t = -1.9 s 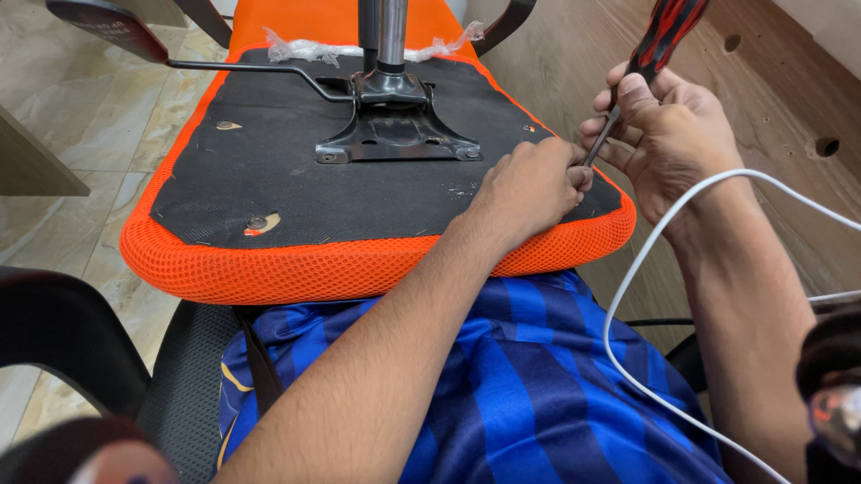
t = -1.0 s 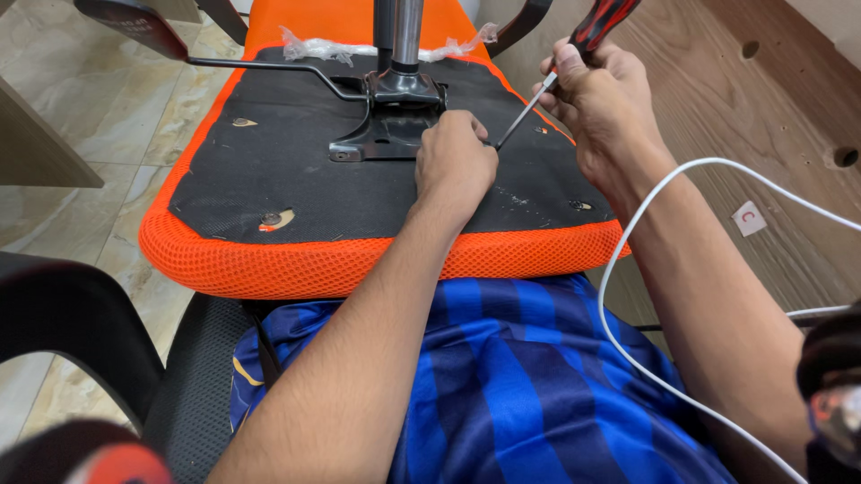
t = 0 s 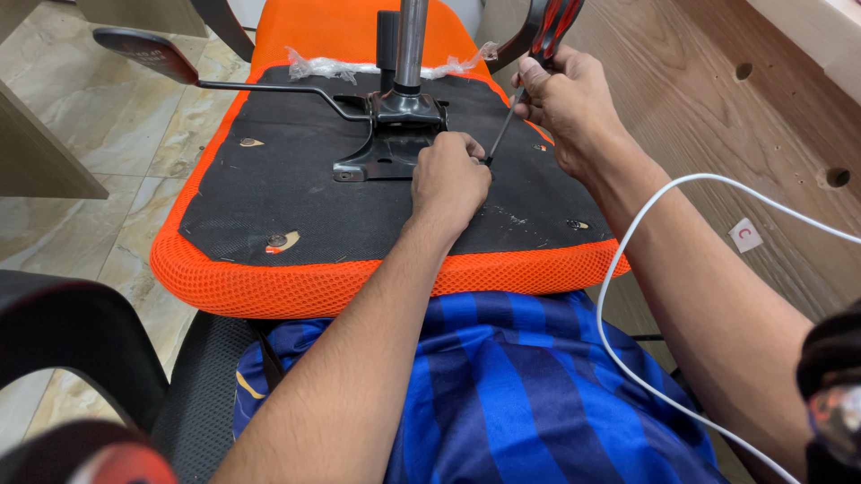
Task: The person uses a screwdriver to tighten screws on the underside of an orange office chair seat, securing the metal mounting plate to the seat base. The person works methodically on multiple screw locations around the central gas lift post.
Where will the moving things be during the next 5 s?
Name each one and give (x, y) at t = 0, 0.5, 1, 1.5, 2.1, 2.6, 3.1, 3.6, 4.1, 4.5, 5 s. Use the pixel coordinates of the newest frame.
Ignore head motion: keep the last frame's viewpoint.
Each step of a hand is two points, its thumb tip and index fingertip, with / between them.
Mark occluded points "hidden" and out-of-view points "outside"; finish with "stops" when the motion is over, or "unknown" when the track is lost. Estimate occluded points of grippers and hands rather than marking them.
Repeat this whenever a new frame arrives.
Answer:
red and black screwdriver: (537, 58) (523, 65) (545, 43) (531, 46) (514, 59) (537, 61) (517, 60) (531, 58) (532, 60) stops
left hand: (478, 172)/(479, 158) (504, 152)/(498, 136) (499, 149)/(496, 145) (494, 149)/(495, 149) (497, 147)/(500, 152) (503, 156)/(492, 148) (502, 146)/(501, 154) (502, 154)/(499, 154) (505, 154)/(496, 150) stops
right hand: (523, 60)/(517, 66) (500, 71)/(515, 70) (523, 12)/(512, 45) (505, 26)/(503, 57) (514, 55)/(498, 44) (511, 56)/(512, 57) (508, 59)/(516, 42) (527, 63)/(520, 44) (525, 63)/(527, 36) (515, 64)/(514, 55) (518, 67)/(523, 58)

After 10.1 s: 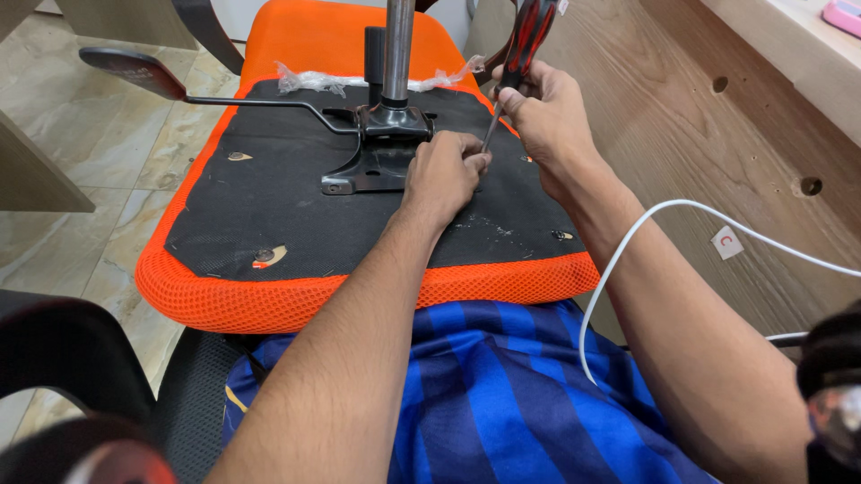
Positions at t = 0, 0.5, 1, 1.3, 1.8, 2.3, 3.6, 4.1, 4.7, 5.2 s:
red and black screwdriver: (511, 78) (514, 74) (502, 79) (496, 79) (495, 78) (493, 80) (513, 79) stops
right hand: (503, 90)/(499, 74) (501, 90)/(507, 66) (495, 93)/(500, 65) (485, 91)/(486, 77) (483, 94)/(486, 81) (482, 94)/(485, 78) (500, 94)/(505, 71) (494, 95)/(497, 80) stops

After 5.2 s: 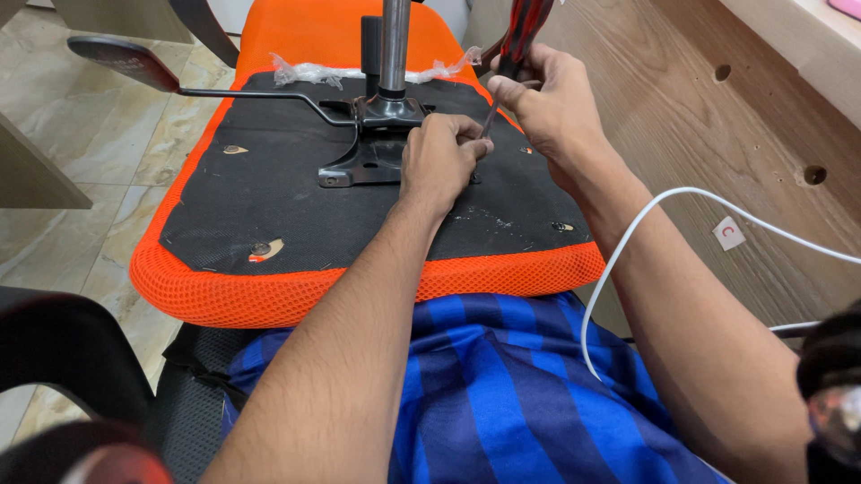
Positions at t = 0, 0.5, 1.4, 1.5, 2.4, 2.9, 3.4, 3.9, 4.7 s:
red and black screwdriver: (507, 67) (444, 54) (483, 91) (484, 92) (486, 94) (483, 94) (482, 95) stops
left hand: (486, 143)/(483, 135) (447, 118)/(445, 115) (448, 131)/(455, 138) (447, 130)/(455, 138) (449, 128)/(454, 140) stops
right hand: (492, 83)/(490, 65) (466, 144)/(471, 140) (473, 173)/(474, 168) (474, 167)/(464, 161) (477, 170)/(464, 162) (478, 173)/(463, 161) (475, 174)/(464, 163) (470, 175)/(471, 169) (475, 172)/(458, 162)

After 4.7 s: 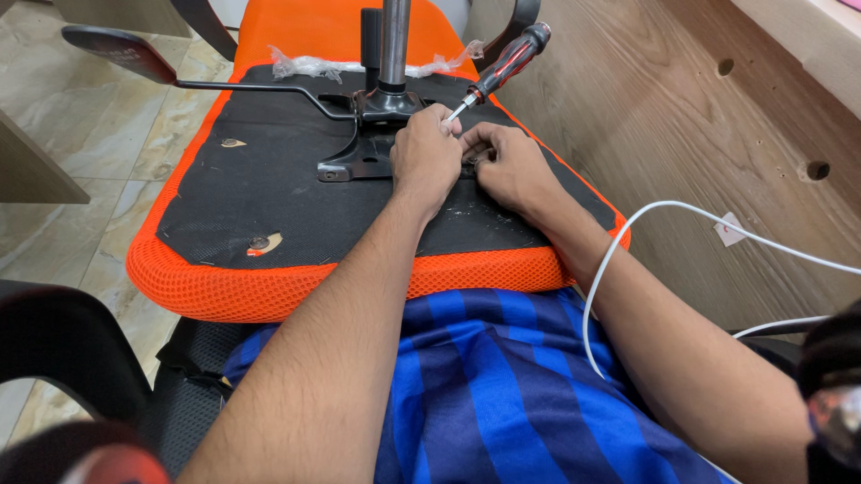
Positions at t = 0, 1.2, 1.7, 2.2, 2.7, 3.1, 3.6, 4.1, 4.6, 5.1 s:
right hand: (480, 164)/(463, 154) (488, 169)/(467, 155) (474, 161)/(476, 157) (472, 166)/(481, 160) (472, 165)/(479, 160) (483, 164)/(467, 150) (483, 160)/(467, 153) (479, 162)/(468, 153) (473, 161)/(475, 157) (471, 163)/(483, 159)

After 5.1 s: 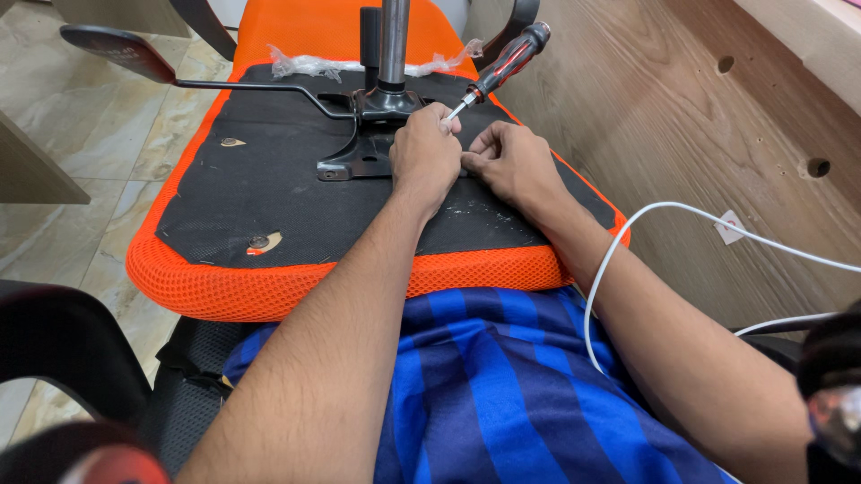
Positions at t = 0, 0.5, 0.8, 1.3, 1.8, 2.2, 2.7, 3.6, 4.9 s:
right hand: (470, 163)/(481, 159) (472, 154)/(467, 138) (471, 158)/(470, 152) (467, 158)/(474, 143) (480, 158)/(465, 148) (467, 163)/(474, 148) (480, 164)/(463, 153) (465, 166)/(488, 168) (478, 162)/(470, 144)

